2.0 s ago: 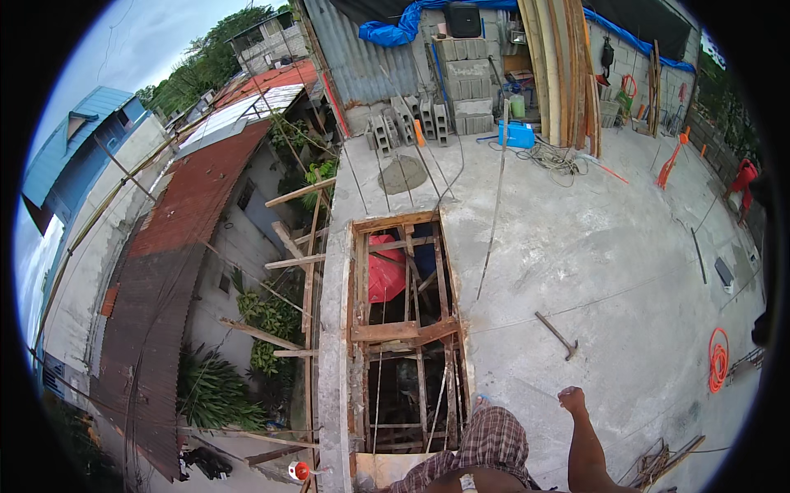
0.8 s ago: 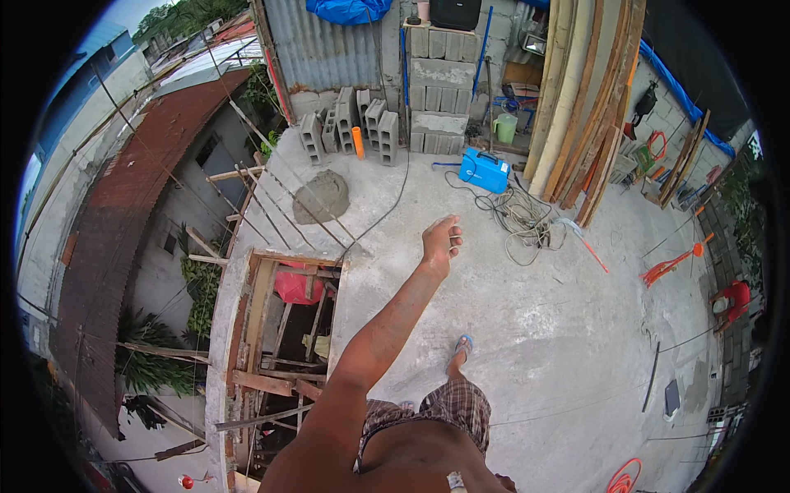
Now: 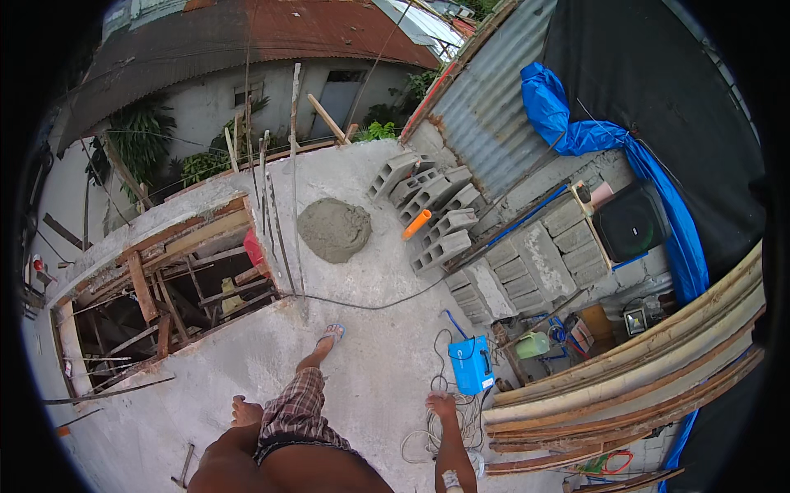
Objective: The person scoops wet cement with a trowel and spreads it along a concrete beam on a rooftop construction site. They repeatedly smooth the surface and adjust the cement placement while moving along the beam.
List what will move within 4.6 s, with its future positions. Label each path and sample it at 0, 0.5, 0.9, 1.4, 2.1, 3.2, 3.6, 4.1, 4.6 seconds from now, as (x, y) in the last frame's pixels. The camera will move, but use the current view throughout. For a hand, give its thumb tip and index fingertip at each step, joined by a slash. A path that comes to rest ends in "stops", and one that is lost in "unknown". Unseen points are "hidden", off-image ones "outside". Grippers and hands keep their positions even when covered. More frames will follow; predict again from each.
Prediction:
steel masonry trowel with dark grip: hidden hidden (418, 169) (418, 169) (420, 178) (356, 247) (345, 256) (327, 246) (310, 273)
left hand: (248, 406)/(241, 399) (392, 143)/(394, 140) (404, 125)/(405, 128) (357, 157)/(347, 153) (357, 175)/(352, 178) (352, 174)/(347, 178) stops
right hand: (430, 397)/(430, 394) (447, 363)/(445, 365) (446, 301)/(444, 306) (431, 154)/(429, 161) (424, 179)/(424, 185) (356, 241)/(356, 254) (337, 253)/(346, 256) (322, 235)/(326, 241) (303, 252)/(301, 258)

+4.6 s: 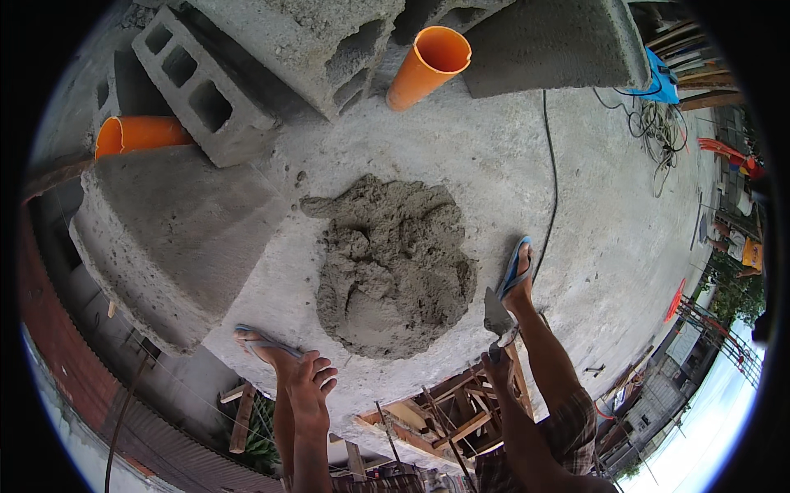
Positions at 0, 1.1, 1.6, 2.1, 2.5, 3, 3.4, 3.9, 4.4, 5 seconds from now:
steel masonry trowel with dark grip: (497, 325) (295, 350) (107, 199) (302, 309) (436, 313) (420, 307) (416, 319) (193, 264) (152, 239) (122, 217)
left hand: (308, 357)/(314, 355) (207, 391)/(209, 386) (163, 381)/(170, 373) (172, 392)/(176, 386) (247, 367)/(254, 363) (268, 368)/(273, 364) (236, 378)/(244, 375) (189, 388)/(194, 384) (164, 382)/(170, 377) (148, 366)/(154, 359)
right hand: (479, 355)/(488, 356) (302, 384)/(305, 381) (117, 224)/(122, 213) (316, 352)/(320, 337) (432, 351)/(442, 353) (419, 334)/(425, 332) (416, 356)/(424, 349) (205, 302)/(208, 297) (167, 275)/(160, 251) (127, 250)/(132, 247)

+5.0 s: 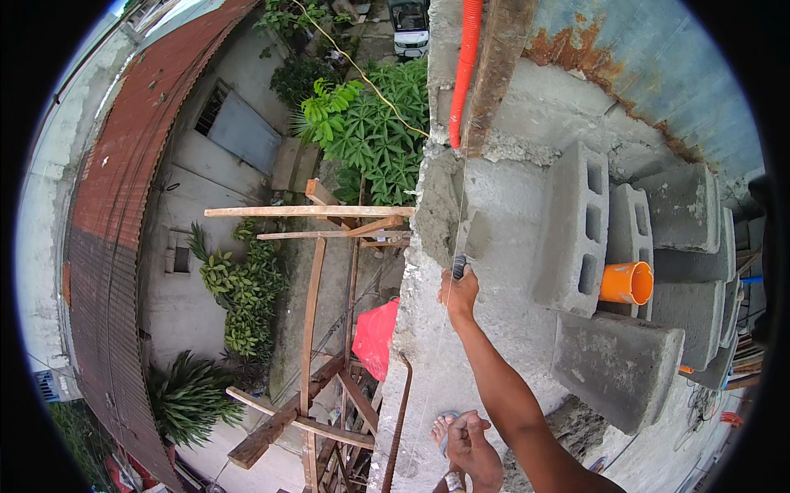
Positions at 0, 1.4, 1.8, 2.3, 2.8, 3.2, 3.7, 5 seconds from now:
steel masonry trowel with dark grip: (470, 244) (506, 375) (561, 482) outside (548, 481) (530, 464) (436, 299) (590, 444)
left hand: (477, 420)/(481, 417) (497, 461)/(498, 458) (537, 464)/(531, 456) (554, 462)/(544, 461) (543, 466)/(538, 464) (502, 467)/(507, 464) (429, 465)/(438, 461) (523, 466)/(517, 463)
right hand: (443, 270)/(448, 273) (493, 422)/(512, 403) outside outside outside (520, 488)/(524, 485) (421, 333)/(439, 319) (591, 458)/(598, 451)

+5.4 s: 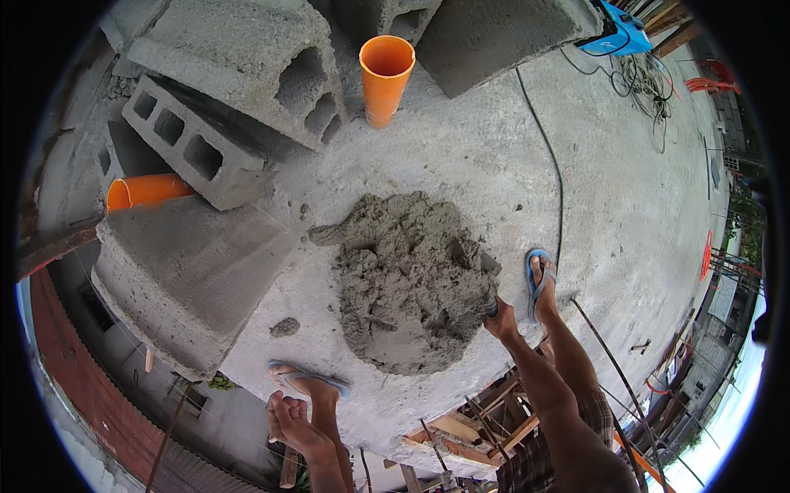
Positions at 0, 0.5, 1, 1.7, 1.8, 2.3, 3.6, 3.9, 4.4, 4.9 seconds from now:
steel masonry trowel with dark grip: (489, 281) (444, 328) (231, 335) (426, 325) (475, 248) (456, 293) (269, 384) (306, 311) (422, 220) (450, 323)
left hand: (273, 401)/(279, 394) (271, 423)/(279, 416) (237, 445)/(244, 436) (248, 436)/(259, 430) (258, 428)/(268, 422) (295, 409)/(306, 403) (258, 461)/(263, 454) (266, 444)/(273, 438) (300, 427)/(309, 422) (307, 419)/(316, 415)
right hand: (486, 316)/(493, 306) (454, 360)/(457, 351) (253, 365)/(252, 354) (454, 361)/(456, 343) (495, 296)/(500, 280) (469, 307)/(468, 289) (289, 407)/(278, 385) (350, 347)/(329, 326) (455, 237)/(450, 218) (460, 325)/(464, 315)

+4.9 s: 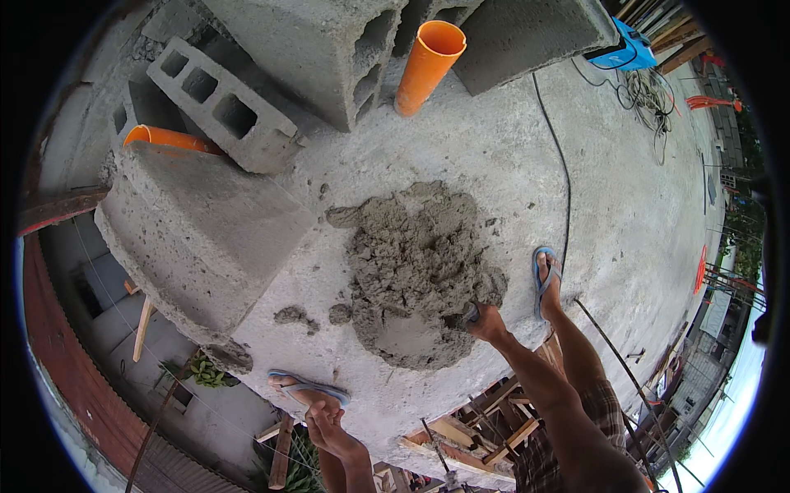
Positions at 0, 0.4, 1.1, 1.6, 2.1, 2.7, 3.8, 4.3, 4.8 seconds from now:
steel masonry trowel with dark grip: (459, 317) (430, 330) (290, 391) (387, 282) (392, 190) (332, 350) (395, 225) (482, 219) (509, 173)
left hand: (313, 409)/(323, 406) (286, 420)/(300, 411) (264, 469)/(274, 461) (393, 473)/(398, 455) (442, 378)/(442, 368) (400, 418)/(397, 410) (386, 408)/(391, 399) (392, 393)/(401, 384) (390, 397)/(400, 389)
right hand: (470, 320)/(473, 309) (439, 358)/(441, 346) (320, 427)/(315, 408) (416, 275)/(387, 252) (430, 186)/(412, 177) (340, 343)/(327, 333) (424, 206)/(406, 199) (515, 217)/(504, 209) (526, 225)/(523, 215)

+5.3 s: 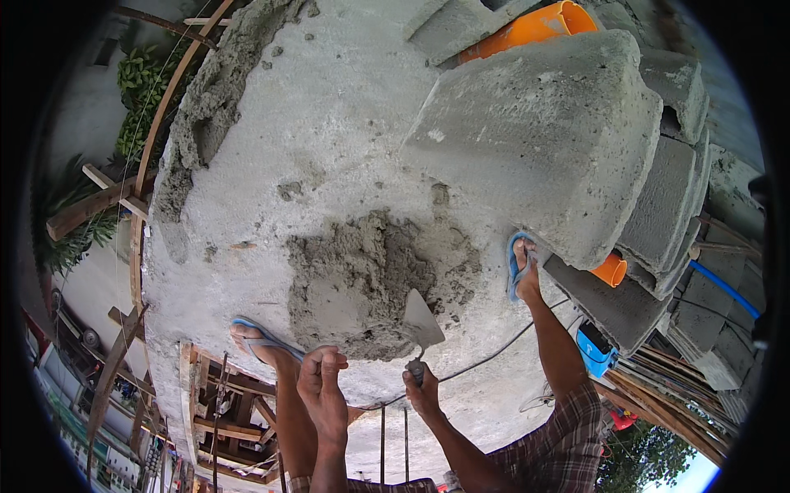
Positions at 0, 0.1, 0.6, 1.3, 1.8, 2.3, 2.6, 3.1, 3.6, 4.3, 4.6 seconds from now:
steel masonry trowel with dark grip: (421, 333) (413, 325) (421, 313) (191, 198) (199, 245) (231, 146) (259, 92) (189, 255) (202, 208) (316, 196) (436, 263)
left hand: (329, 355)/(336, 353) (326, 354)/(334, 352) (317, 368)/(327, 364) (259, 365)/(255, 351) (276, 361)/(269, 345) (280, 358)/(271, 342) (287, 357)/(280, 340) (191, 368)/(193, 362) (192, 368)/(194, 362) (207, 374)/(213, 368) (264, 373)/(272, 368)
right hand: (403, 372)/(411, 372) (404, 367)/(414, 368) (414, 342)/(417, 337) (213, 190)/(200, 180) (230, 259)/(223, 236) (267, 146)/(250, 126) (289, 102)/(295, 90) (203, 265)/(206, 275) (222, 242)/(218, 211) (350, 250)/(346, 219) (455, 291)/(452, 277)

